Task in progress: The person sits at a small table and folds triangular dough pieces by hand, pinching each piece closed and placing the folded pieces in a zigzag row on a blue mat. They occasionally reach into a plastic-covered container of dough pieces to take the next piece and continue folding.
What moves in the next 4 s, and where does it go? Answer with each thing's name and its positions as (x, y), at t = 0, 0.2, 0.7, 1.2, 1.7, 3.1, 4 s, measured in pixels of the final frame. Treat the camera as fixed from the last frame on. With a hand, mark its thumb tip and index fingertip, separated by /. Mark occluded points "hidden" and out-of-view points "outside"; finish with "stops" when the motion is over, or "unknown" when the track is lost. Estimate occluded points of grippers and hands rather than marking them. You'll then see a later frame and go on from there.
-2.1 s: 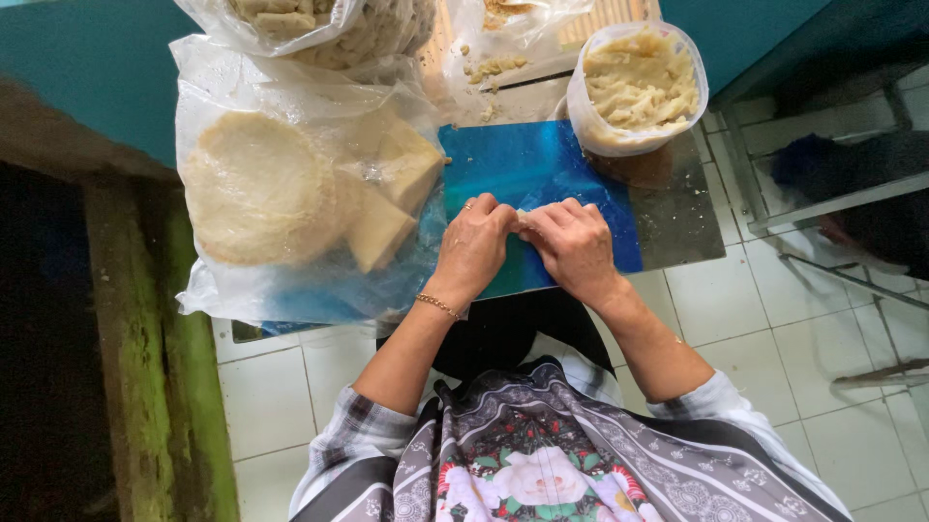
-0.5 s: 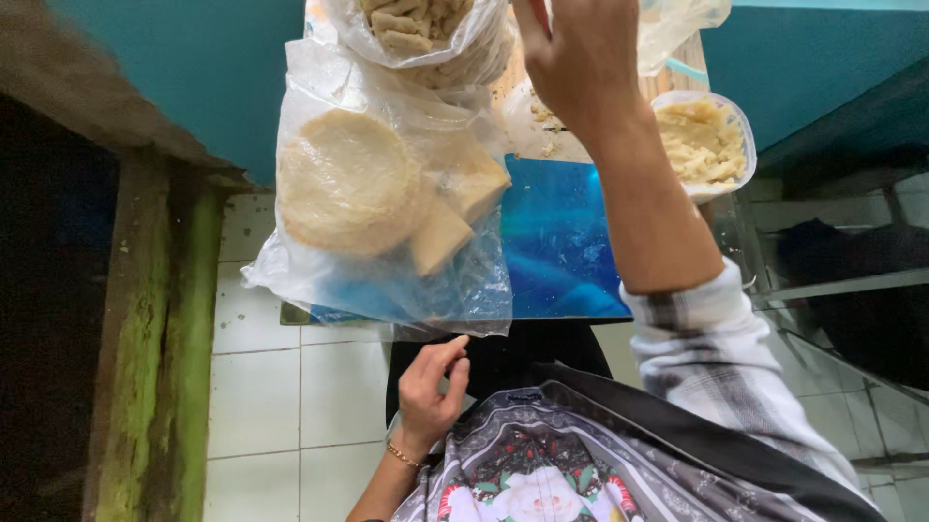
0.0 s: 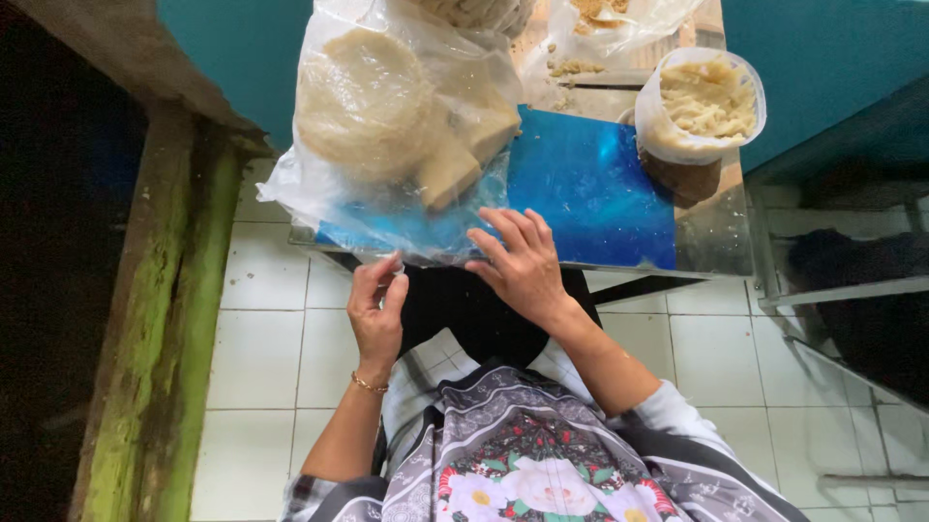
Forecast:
stack of triangular dough wrappers: (447, 171) (447, 171) (447, 171) (456, 162) (461, 161) (469, 191) (444, 153)
left hand: (401, 278)/(396, 263) (393, 278)/(387, 261) (421, 210)/(416, 200) (450, 175)/(415, 179) (470, 186)/(419, 165) (467, 194)/(439, 177) (441, 155)/(421, 125)
right hand: (469, 268)/(475, 238) (482, 252)/(487, 246) (483, 256)/(486, 255) (486, 266)/(490, 264) (501, 271)/(505, 267) (519, 225)/(522, 200) (469, 186)/(476, 146)

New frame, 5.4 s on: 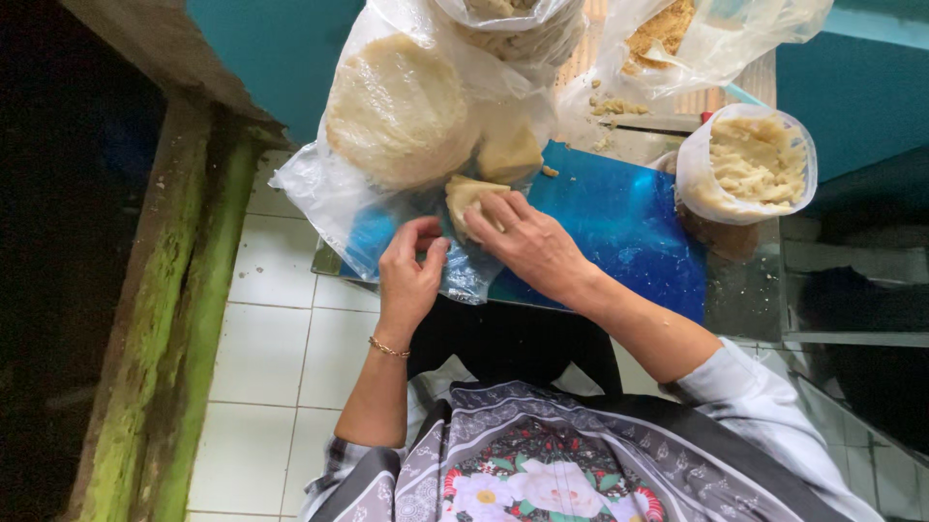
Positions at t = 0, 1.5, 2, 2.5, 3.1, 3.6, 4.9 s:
thin triangular dough wrapper: hidden hidden (483, 202) (621, 150) (597, 174) hidden (587, 198)
left hand: (443, 239)/(436, 222) (465, 230)/(460, 211) (469, 240)/(466, 214) (480, 242)/(478, 213) stops
right hand: (485, 253)/(472, 212) (600, 193)/(600, 180) (497, 214)/(495, 205) (625, 170)/(623, 164) (593, 216)/(595, 196) (559, 156)/(559, 149) (604, 186)/(600, 186)

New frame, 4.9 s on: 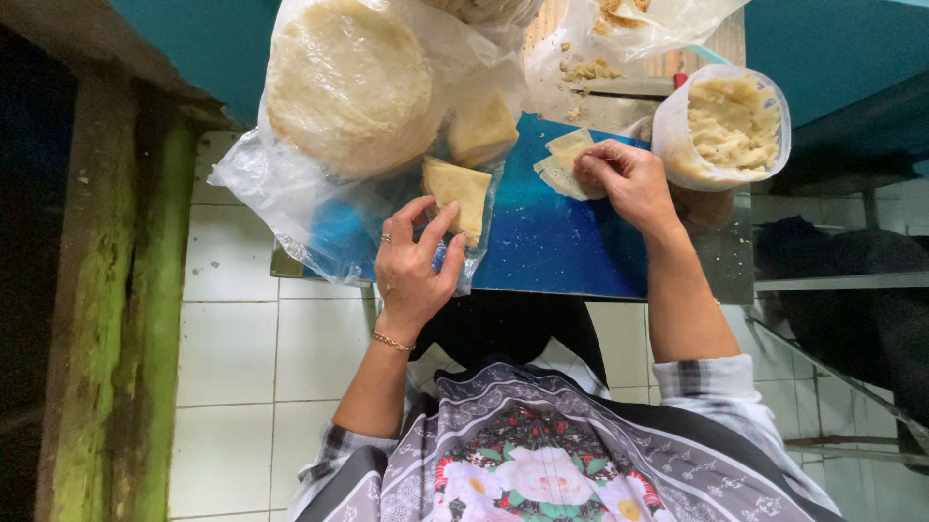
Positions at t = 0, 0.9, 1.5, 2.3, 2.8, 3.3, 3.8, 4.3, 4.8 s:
thin triangular dough wrapper: hidden (452, 189) (620, 151) (583, 196) (583, 196) (583, 196) (599, 191) (595, 190) (583, 191)
thin triangular dough wrapper: hidden hidden hidden hidden (478, 176) (662, 179) (639, 196) (642, 198) (579, 207)
left hand: (459, 238)/(454, 205) (441, 233)/(438, 202) (452, 235)/(452, 205) (433, 230)/(431, 211) (447, 235)/(449, 204) (534, 260)/(547, 231) (582, 234)/(580, 212) (583, 234)/(581, 209) (561, 238)/(573, 213)
right hand: (584, 161)/(580, 161) (464, 198)/(466, 184) (614, 162)/(613, 147) (453, 219)/(464, 200) (497, 179)/(490, 172) (674, 185)/(681, 172) (666, 201)/(670, 190) (669, 199)/(671, 190) (595, 241)/(584, 222)

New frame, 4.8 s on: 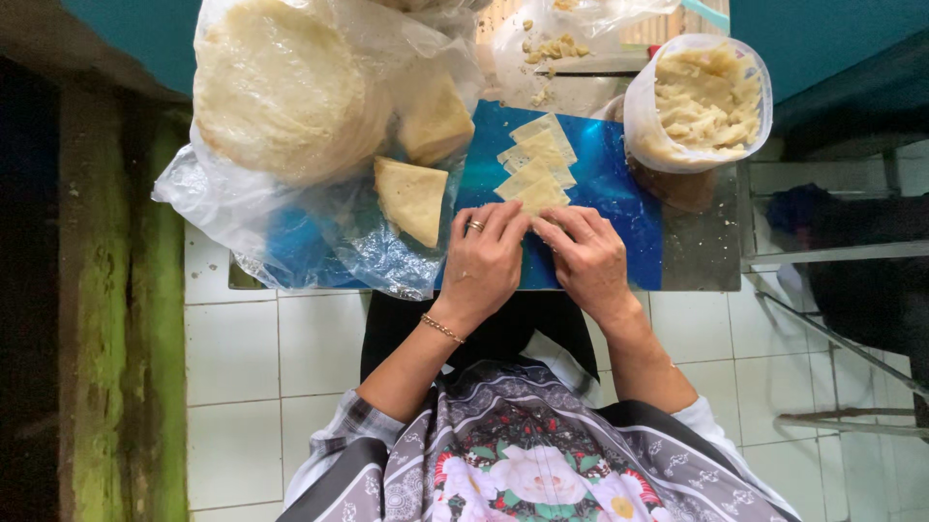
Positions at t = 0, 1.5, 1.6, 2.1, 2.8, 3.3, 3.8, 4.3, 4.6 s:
thin triangular dough wrapper: (539, 202) hidden hidden (531, 219) stops
thin triangular dough wrapper: hidden (417, 190) (440, 178) (494, 188) (597, 200) (526, 244) (539, 248) stops
thin triangular dough wrapper: hidden hidden (428, 195) (465, 200) (475, 280) (491, 284) (542, 286) (533, 271) (540, 277)
left hand: (514, 238)/(523, 212) (509, 256)/(502, 227) (507, 255)/(503, 235) (478, 253)/(445, 214) (479, 276)/(475, 265) (492, 281)/(481, 249) (525, 284)/(527, 255) (508, 269)/(523, 250) (517, 268)/(526, 244)
right hand: (552, 239)/(536, 220) (423, 187)/(419, 188) (445, 175)/(440, 172) (511, 197)/(506, 187) (605, 214)/(601, 201) (542, 264)/(540, 247) (558, 279)/(559, 259) (556, 247)/(558, 232) (709, 177)/(740, 142)

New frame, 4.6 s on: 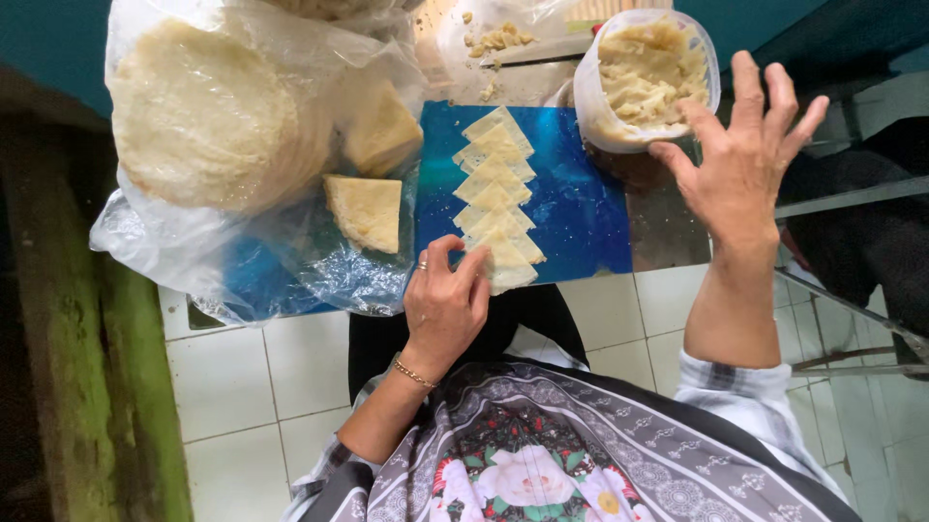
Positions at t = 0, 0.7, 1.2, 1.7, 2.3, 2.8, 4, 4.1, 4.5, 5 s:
left hand: (479, 274)/(484, 250) (484, 274)/(483, 249) (472, 270)/(473, 250) (475, 275)/(483, 261) (482, 155)/(479, 126) (482, 155)/(475, 132) (470, 276)/(469, 266) (474, 268)/(471, 263) (474, 262)/(474, 263) (470, 273)/(474, 267)
right hand: (661, 158)/(687, 119) (592, 206)/(574, 177) (531, 188)/(480, 173) (529, 147)/(482, 124) (528, 140)/(501, 111) (524, 151)/(505, 120) (542, 233)/(515, 208) (522, 239)/(493, 213) (575, 183)/(568, 151) (584, 223)/(571, 191)

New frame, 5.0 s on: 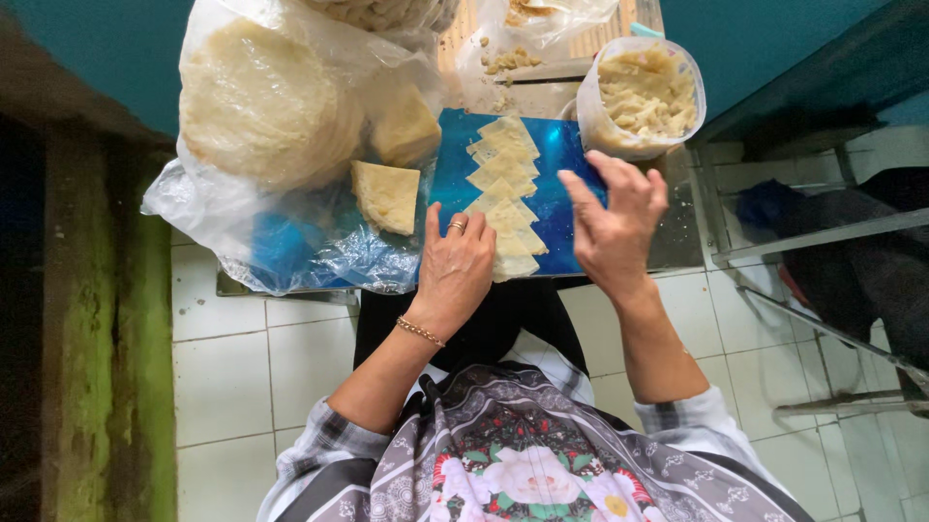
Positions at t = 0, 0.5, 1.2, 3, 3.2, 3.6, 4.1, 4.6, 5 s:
small plastic spoon: hidden hidden outside (515, 241) (533, 216) (555, 15) (524, 14) hidden hidden
left hand: (479, 246)/(482, 241) (477, 245)/(480, 242) (466, 242)/(470, 213) (484, 275)/(495, 250) (473, 269)/(483, 244) (461, 258)/(453, 247) (464, 256)/(456, 252) (481, 261)/(479, 251) (482, 278)/(482, 265)
right hand: (583, 204)/(571, 173) (572, 64)/(564, 47) outside (549, 246)/(546, 238) (571, 216)/(567, 211) (593, 11)/(595, 14) (531, 136)/(536, 129) (521, 270)/(532, 256) (501, 278)/(509, 254)

